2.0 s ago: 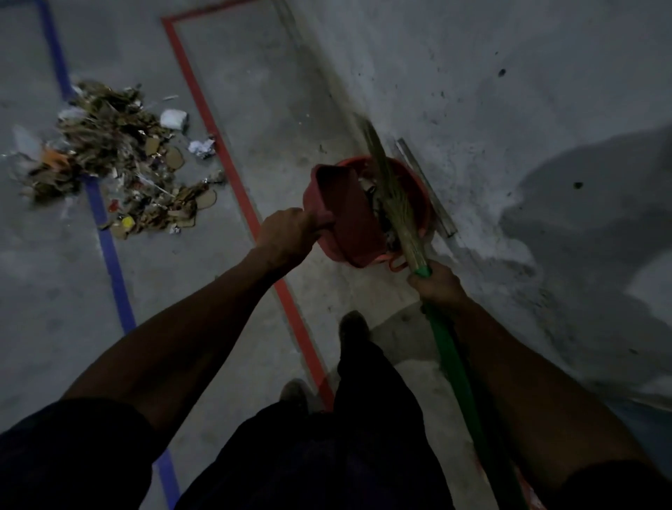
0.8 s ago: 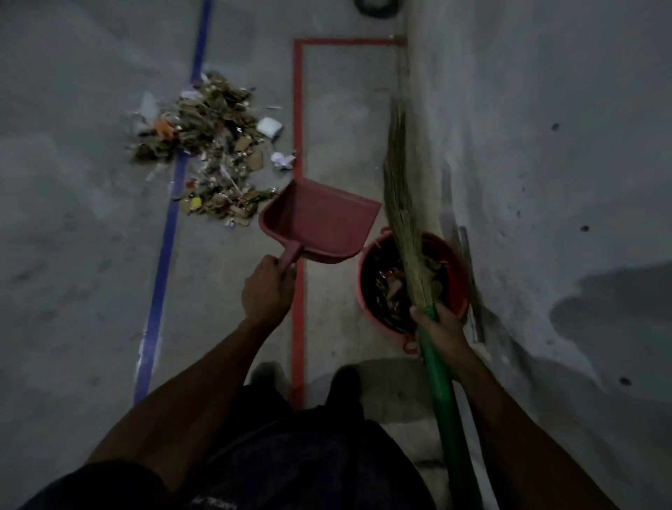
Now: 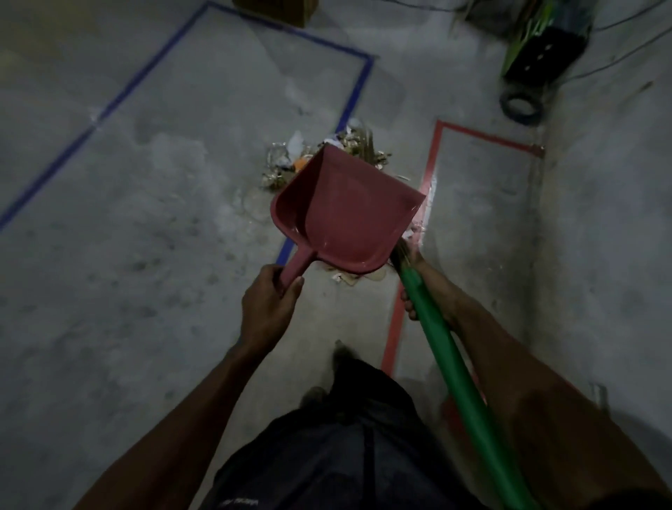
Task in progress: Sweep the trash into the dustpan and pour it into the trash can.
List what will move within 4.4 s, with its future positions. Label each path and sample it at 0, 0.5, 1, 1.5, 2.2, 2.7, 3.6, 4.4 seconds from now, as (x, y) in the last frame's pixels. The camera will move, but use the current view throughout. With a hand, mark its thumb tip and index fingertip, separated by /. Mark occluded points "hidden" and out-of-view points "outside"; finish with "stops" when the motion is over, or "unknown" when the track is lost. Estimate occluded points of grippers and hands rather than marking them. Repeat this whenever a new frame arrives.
red plastic dustpan: (346, 212) (278, 115) (226, 68) (187, 44) (176, 46) (200, 59) (234, 108) (243, 112)
straw broom with green handle: (410, 276) (324, 174) (268, 116) (232, 96) (250, 129) (246, 105) (273, 161) (279, 174)
left hand: (300, 277)/(288, 271) (237, 171)/(226, 166) (181, 111)/(173, 112) (137, 75)/(132, 77) (147, 70)/(155, 53) (172, 75)/(183, 64) (211, 124)/(215, 112) (220, 131)/(224, 119)
right hand: (412, 243)/(396, 278) (307, 160)/(310, 174) (252, 99)/(259, 116) (210, 94)/(232, 106) (230, 131)/(250, 137) (235, 108)/(246, 109) (269, 158)/(271, 164) (272, 173)/(282, 175)

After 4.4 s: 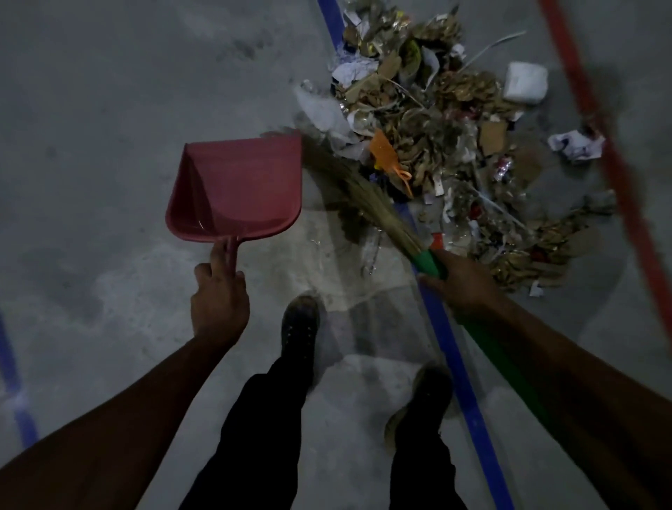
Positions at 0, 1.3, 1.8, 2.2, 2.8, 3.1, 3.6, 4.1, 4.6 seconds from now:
red plastic dustpan: (238, 188) (489, 222) (502, 220) (500, 238) (514, 268) (503, 297) (444, 290) (422, 282) (410, 274)
straw broom with green handle: (426, 261) (630, 274) (664, 312) (602, 320) (642, 414) (613, 475) (512, 346) (527, 390) (541, 347)
pile of cardboard and wrapper scraps: (436, 142) (420, 135) (431, 138) (425, 137) (431, 146) (431, 161) (420, 156) (420, 150) (420, 149)
left hand: (240, 274)/(218, 240) (469, 287)/(460, 254) (478, 291)/(472, 258) (471, 300)/(471, 266) (467, 326)/(485, 289) (455, 346)/(476, 313) (401, 348)/(419, 314) (381, 344)/(397, 306) (374, 342)/(385, 303)
right hand: (417, 273)/(423, 252) (613, 289)/(619, 288) (646, 336)/(650, 335) (589, 336)/(593, 335) (611, 420)/(608, 421) (586, 468)/(586, 473) (500, 360)/(506, 354) (506, 400)/(506, 401) (518, 366)/(516, 366)

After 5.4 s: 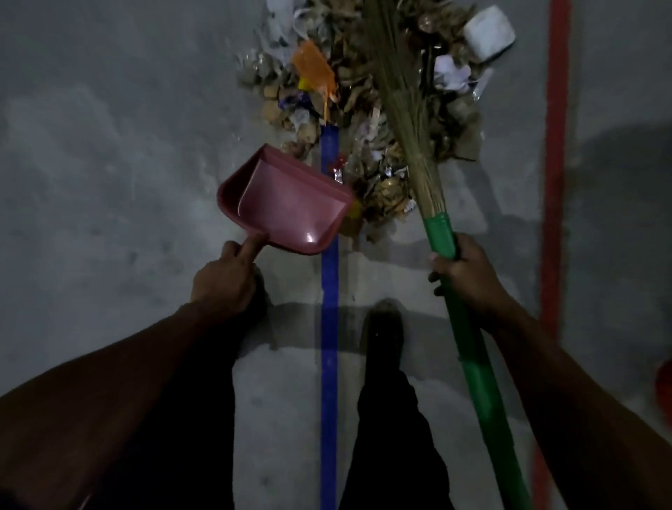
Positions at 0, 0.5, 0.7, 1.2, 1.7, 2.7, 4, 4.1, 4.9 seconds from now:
red plastic dustpan: (286, 201) (305, 279) (312, 269) (346, 225) (365, 210) (355, 221) (350, 198) (351, 197) (358, 203)
straw broom with green handle: (437, 223) (425, 267) (428, 269) (481, 204) (462, 202) (469, 243) (439, 174) (439, 183) (433, 207)
pile of cardboard and wrapper scraps: (362, 95) (363, 150) (364, 173) (366, 146) (364, 133) (355, 148) (347, 118) (347, 120) (351, 132)
clump of cardboard and paper scraps: hidden hidden hidden (372, 197) (385, 186) (373, 196) (362, 174) (362, 175) (366, 188)
left hand: (254, 263)/(261, 227) (282, 325)/(287, 296) (291, 314)/(295, 287) (324, 263)/(330, 235) (339, 238)/(351, 213) (335, 239)/(346, 218) (338, 218)/(330, 210) (339, 217)/(331, 210) (335, 221)/(331, 205)
right hand: (430, 254)/(434, 239) (416, 284)/(424, 283) (418, 285)/(426, 283) (468, 218)/(479, 212) (453, 221)/(468, 212) (461, 261)/(472, 245) (438, 193)/(445, 176) (436, 201)/(444, 185) (435, 225)/(438, 211)

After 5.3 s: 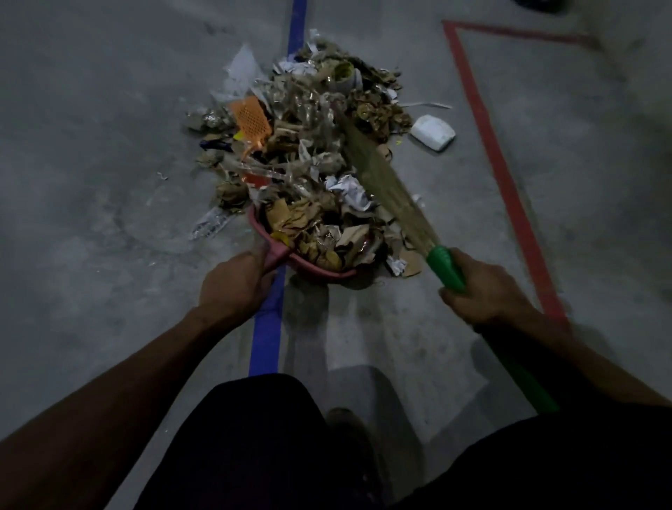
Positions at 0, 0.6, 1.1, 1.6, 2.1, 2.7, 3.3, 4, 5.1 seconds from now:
red plastic dustpan: (307, 236) (270, 222) (275, 213) (263, 201) (268, 187) (280, 187) hidden hidden hidden
straw broom with green handle: (441, 260) (385, 199) (397, 219) (359, 138) (364, 161) (374, 189) hidden hidden hidden
pile of cardboard and wrapper scraps: (304, 145) (305, 142) (304, 140) (298, 137) (305, 121) (308, 111) (300, 129) stops
clump of cardboard and paper scraps: (320, 221) (288, 204) (288, 195) (278, 178) (279, 166) (283, 158) hidden hidden hidden
left hand: (276, 267)/(268, 251) (252, 258)/(243, 252) (260, 235)/(251, 229) (249, 230)/(239, 222) (261, 206)/(249, 202) (259, 213)/(245, 231) unknown
right hand: (441, 289)/(442, 248) (389, 223)/(392, 205) (400, 244)/(398, 217) (363, 162)/(367, 145) (371, 180)/(371, 161) (376, 212)/(375, 189) unknown

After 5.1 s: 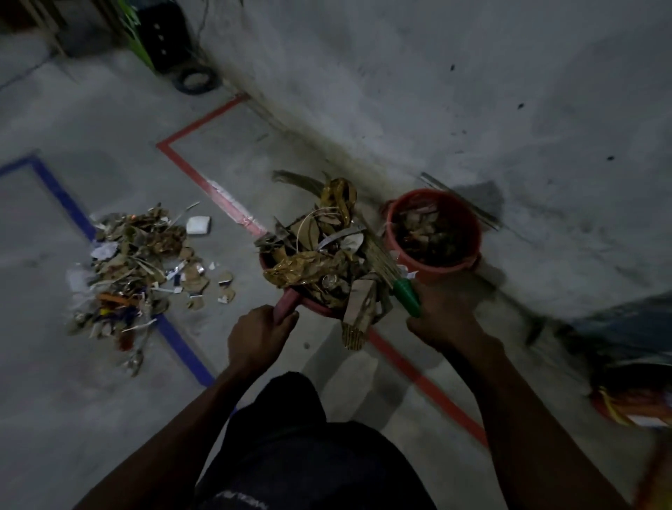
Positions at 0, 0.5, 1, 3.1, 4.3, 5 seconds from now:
red plastic dustpan: (313, 271) (420, 216) (445, 203) (438, 223) hidden (455, 236)
straw broom with green handle: (404, 291) (488, 240) (504, 214) (482, 242) (496, 258) (507, 253)
clump of cardboard and paper scraps: (323, 252) (414, 218) (433, 211) (437, 223) (429, 224) (429, 224)
left hand: (294, 312)/(277, 330) (401, 243)/(386, 253) (437, 227)/(424, 237) (442, 224)/(439, 223) unknown
right hand: (408, 319)/(404, 283) (492, 260)/(490, 233) (510, 227)/(504, 218) (491, 246)/(487, 243) (503, 265)/(493, 253) (515, 263)/(507, 258)

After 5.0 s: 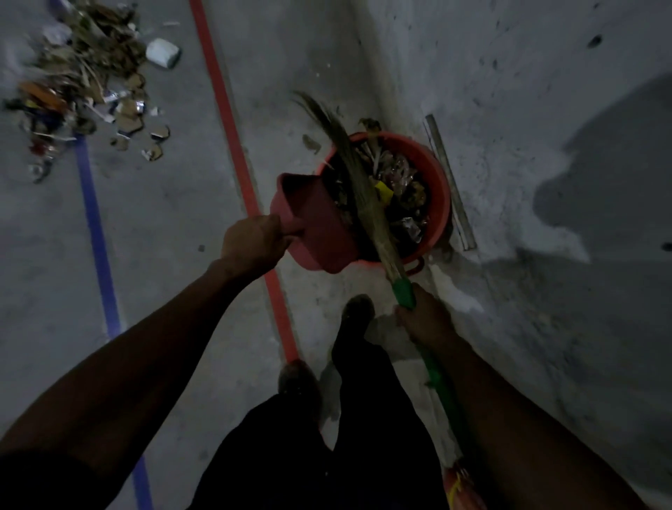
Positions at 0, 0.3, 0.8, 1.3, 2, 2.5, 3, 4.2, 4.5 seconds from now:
red plastic dustpan: (315, 223) (266, 259) (51, 249) outside outside outside (69, 27) (117, 90) (118, 92)
straw broom with green handle: (402, 289) (392, 319) (307, 319) (142, 128) (13, 19) (32, 32) (161, 80) (170, 131) (220, 150)
left hand: (292, 233)/(271, 227) (224, 288)/(207, 290) (49, 370)/(47, 358) outside outside outside (37, 74)/(31, 71) (102, 133)/(101, 113) (102, 133)/(89, 116)
right hand: (396, 308)/(401, 295) (384, 343)/(384, 322) (295, 343)/(304, 340) (68, 62)/(119, 130) outside (20, 69)/(30, 62) (138, 110)/(156, 109) (159, 162)/(167, 155) (190, 171)/(209, 176)

